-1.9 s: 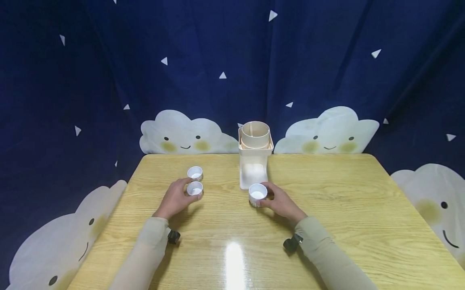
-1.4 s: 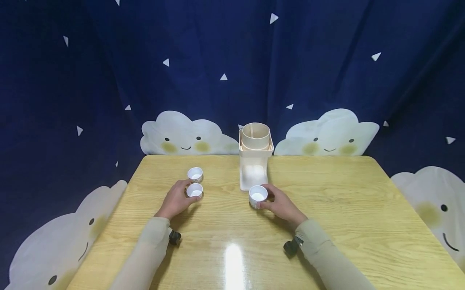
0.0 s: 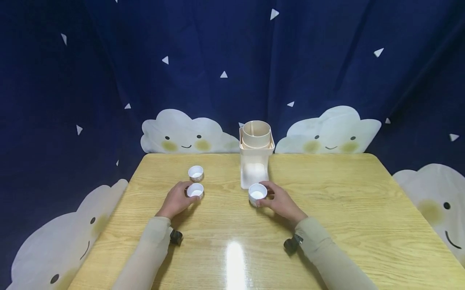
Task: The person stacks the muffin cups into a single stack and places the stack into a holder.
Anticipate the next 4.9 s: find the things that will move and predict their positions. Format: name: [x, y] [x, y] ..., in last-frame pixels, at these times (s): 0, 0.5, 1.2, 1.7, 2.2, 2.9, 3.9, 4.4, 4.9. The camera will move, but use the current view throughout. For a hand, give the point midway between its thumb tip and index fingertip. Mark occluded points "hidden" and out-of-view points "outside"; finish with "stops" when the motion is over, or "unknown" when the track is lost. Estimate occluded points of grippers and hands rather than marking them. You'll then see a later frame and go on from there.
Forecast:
white muffin cup: [195, 191] [197, 191] [205, 189] [213, 186] [224, 183] [237, 178] [246, 181] [249, 182] [256, 185]
left hand: [199, 191] [201, 191] [209, 186] [216, 186] [227, 182] [240, 178] [249, 180] [252, 181] [258, 183]

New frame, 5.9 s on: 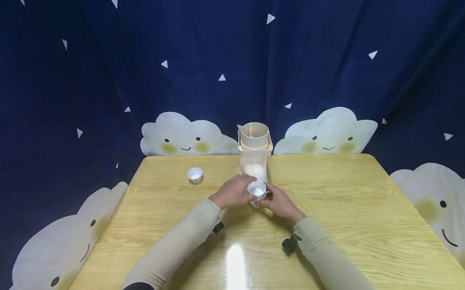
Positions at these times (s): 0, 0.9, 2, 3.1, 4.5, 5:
left hand: [259, 190] [259, 188] [246, 182] [207, 170] [198, 173] [198, 173]

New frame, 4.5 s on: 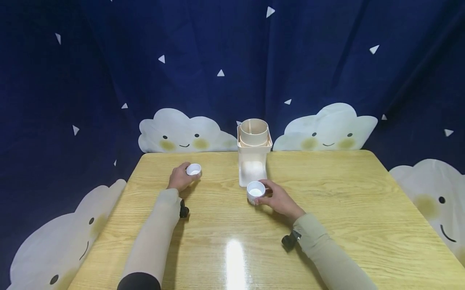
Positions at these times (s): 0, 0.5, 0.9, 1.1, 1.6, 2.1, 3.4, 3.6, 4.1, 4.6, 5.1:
white muffin cup: [194, 171] [194, 171] [194, 171] [192, 171] [203, 169] [211, 169] [252, 184] [254, 185] stops
left hand: [197, 170] [197, 171] [197, 170] [195, 171] [207, 168] [215, 168] [255, 183] [257, 184] stops

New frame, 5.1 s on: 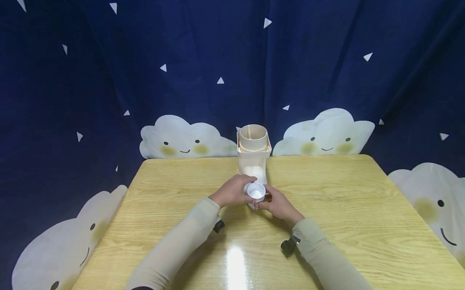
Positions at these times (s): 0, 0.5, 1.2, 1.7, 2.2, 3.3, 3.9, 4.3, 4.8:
stack of white muffin cups: [256, 197] [256, 196] [256, 197] [263, 197] [266, 197] [269, 197] [269, 196] [273, 192] [286, 176]
left hand: [258, 191] [254, 185] [235, 186] [242, 187] [249, 186] [248, 191] [244, 194] stops
right hand: [258, 196] [257, 196] [257, 197] [264, 197] [268, 196] [269, 197] [269, 196] [275, 190] [287, 173]

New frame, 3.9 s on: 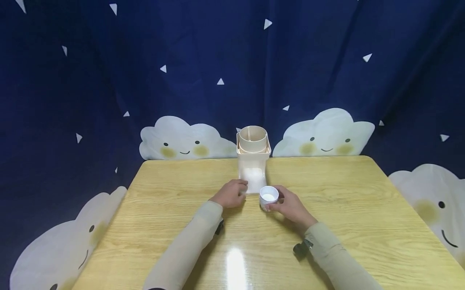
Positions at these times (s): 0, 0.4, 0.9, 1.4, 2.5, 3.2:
stack of white muffin cups: [269, 197] [273, 193] [286, 177] [291, 164] [285, 128] [271, 113]
right hand: [269, 197] [275, 191] [288, 174] [292, 161] [288, 125] [274, 106]

